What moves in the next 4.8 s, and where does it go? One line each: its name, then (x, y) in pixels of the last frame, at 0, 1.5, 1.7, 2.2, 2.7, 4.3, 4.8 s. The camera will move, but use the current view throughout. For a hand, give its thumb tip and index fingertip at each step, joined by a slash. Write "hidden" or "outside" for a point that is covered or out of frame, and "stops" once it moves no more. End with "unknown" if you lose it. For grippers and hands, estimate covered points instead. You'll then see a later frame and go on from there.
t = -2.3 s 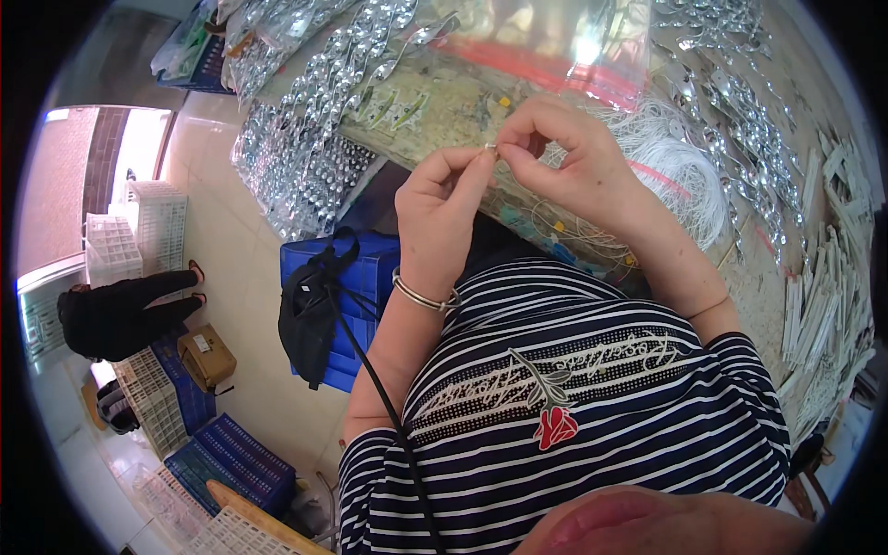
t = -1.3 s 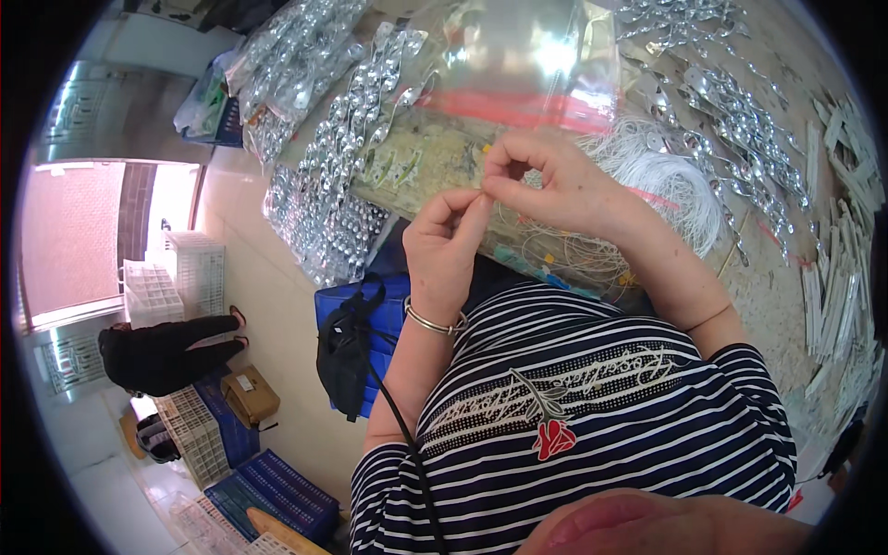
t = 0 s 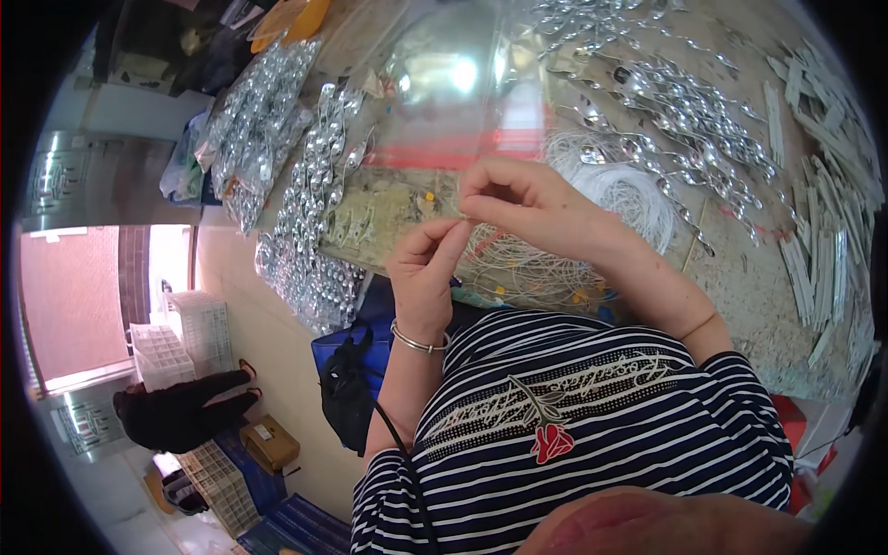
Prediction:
shiny twisted metal strip: hidden hidden (463, 256) (469, 267) (434, 222) hidden hidden
thin white string: (465, 218) (463, 246) (465, 243) (495, 217) hidden hidden hidden
left hand: (459, 231)/(461, 220) (454, 253)/(458, 248) (451, 257)/(452, 239) (465, 292)/(460, 265) (410, 274)/(405, 265) (353, 195)/(328, 172) (406, 202)/(410, 173)
right hand: (470, 208)/(467, 210) (474, 248)/(477, 245) (476, 232)/(480, 233) (513, 161)/(511, 176) (576, 94)/(558, 94) unknown

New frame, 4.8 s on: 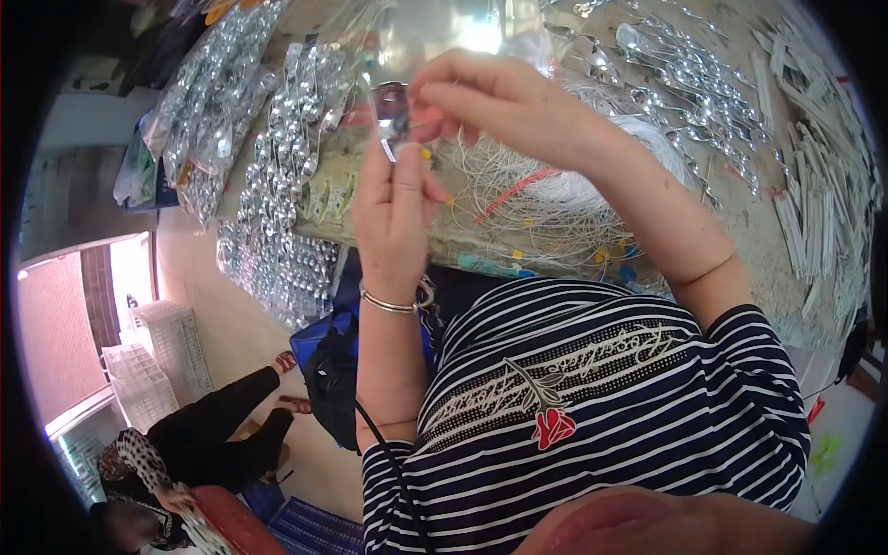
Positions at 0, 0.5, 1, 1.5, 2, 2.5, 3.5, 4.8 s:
shiny twisted metal strip: (391, 117) (338, 149) (366, 163) (403, 163) (413, 151) (392, 156) (406, 162) (447, 150)
thin white string: hidden hidden hidden (463, 157) (469, 165) (467, 171) (456, 161) (468, 136)
left hand: (412, 151)/(411, 119) (352, 169)/(370, 157) (381, 186)/(388, 165) (413, 188)/(416, 161) (446, 170)/(425, 141) (432, 171)/(412, 151) (451, 178)/(436, 155) (460, 183)/(439, 139)
right hand: (433, 98)/(425, 102) (464, 217)/(465, 205) (467, 212)/(471, 204) (474, 142)/(472, 144) (486, 162)/(477, 152) (485, 168)/(478, 157) (480, 167)/(468, 162) (494, 141)/(491, 148)

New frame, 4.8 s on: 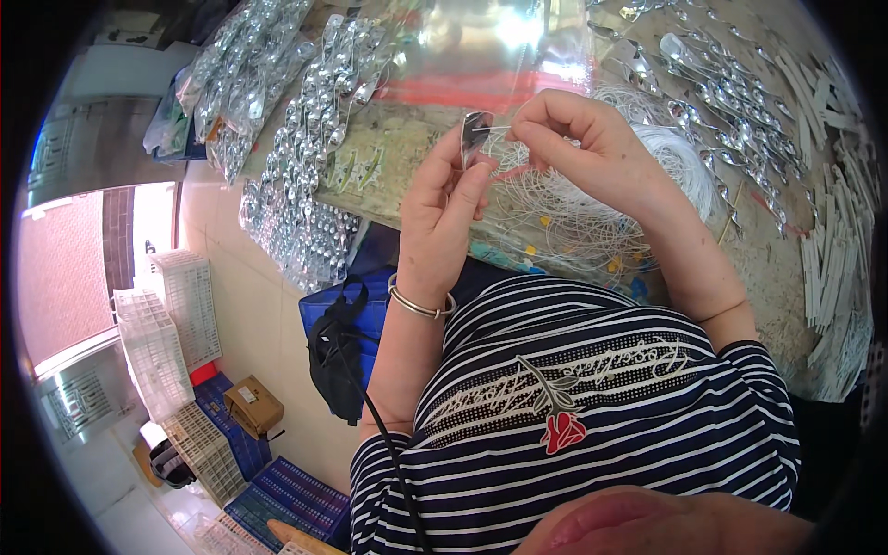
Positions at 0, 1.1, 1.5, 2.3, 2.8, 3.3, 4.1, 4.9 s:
shiny twisted metal strip: (475, 139) (498, 153) (491, 181) (509, 189) (520, 194) (470, 204) (475, 220) (478, 227)
thin white string: (497, 128) (508, 137) (497, 156) (523, 165) (528, 172) (495, 175) (516, 146) (539, 116)
left hand: (484, 173)/(469, 126) (511, 198)/(496, 139) (503, 196)/(501, 154) (517, 187)/(521, 162) (511, 183)/(526, 180) (473, 184)/(481, 174) (496, 163)/(503, 150) (488, 172)/(497, 165)
right hand: (522, 136)/(519, 143) (519, 152)/(519, 155) (516, 161)/(508, 144) (517, 146)/(520, 148) (516, 149)/(519, 153) (518, 163)/(513, 157) (529, 143)/(532, 148) (583, 62)/(572, 62)

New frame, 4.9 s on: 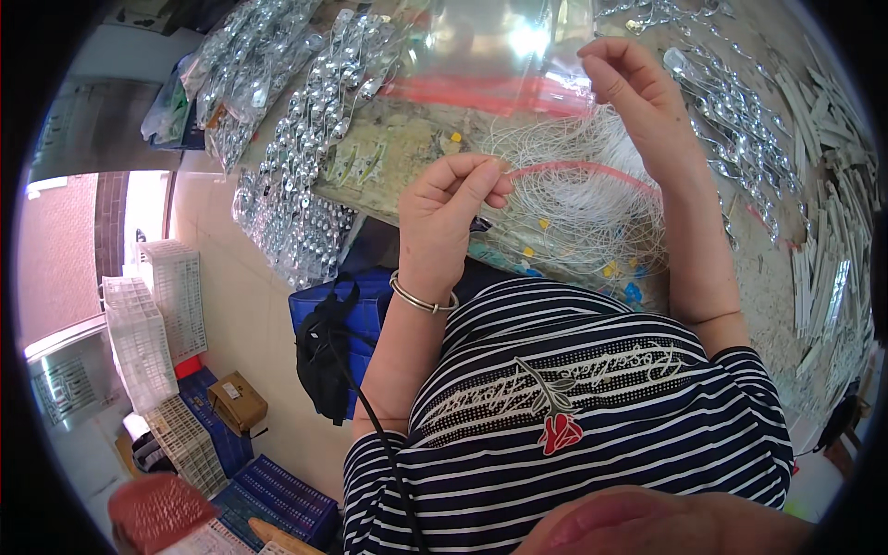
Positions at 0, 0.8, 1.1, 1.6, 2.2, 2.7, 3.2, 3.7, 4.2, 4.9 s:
thin white string: (544, 117) (530, 148) (534, 138) (540, 136) (518, 169) (519, 171) (519, 159) (512, 157) (512, 163) (514, 166)
left hand: (491, 169)/(500, 163) (516, 186)/(523, 177) (522, 187)/(528, 181) (523, 190)/(526, 182) (515, 190)/(520, 184) (518, 195)/(525, 189) (515, 186)/(526, 173) (503, 172)/(508, 161) (487, 173)/(495, 163) (491, 177)/(501, 167)
right hand: (590, 67)/(579, 67) (543, 122)/(524, 117) (551, 111)/(538, 95) (560, 94)/(543, 96) (527, 160)/(515, 151) (526, 167)/(516, 159) (534, 142)/(525, 142) (530, 144)/(517, 145) (531, 133)/(507, 141) (525, 151)/(513, 156)

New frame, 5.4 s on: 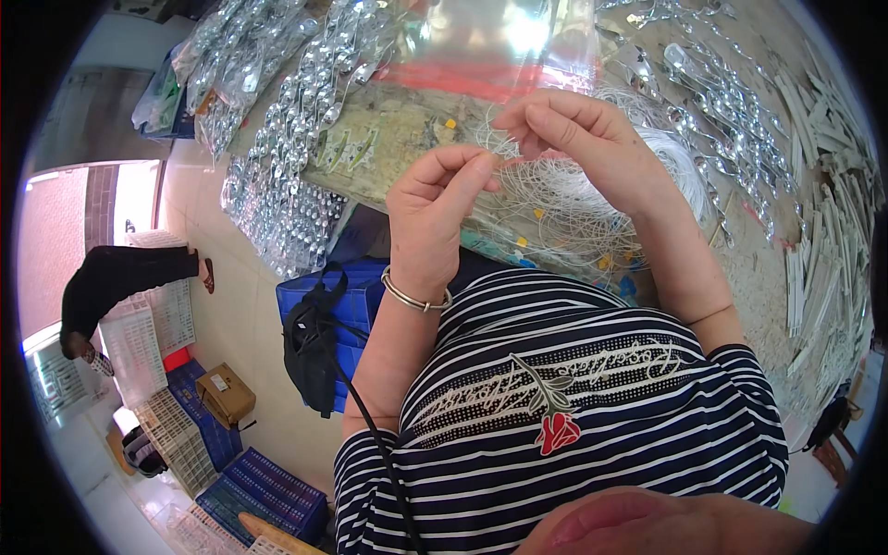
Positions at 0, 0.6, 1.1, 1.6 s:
thin white string: (508, 157) (510, 150) (523, 148) (524, 135)
left hand: (480, 161)/(486, 152) (495, 159)/(500, 153) (494, 169)/(497, 161) (499, 158)/(501, 153)
right hand: (529, 125)/(503, 124) (525, 144)/(521, 138) (545, 120)/(541, 129) (563, 106)/(559, 121)

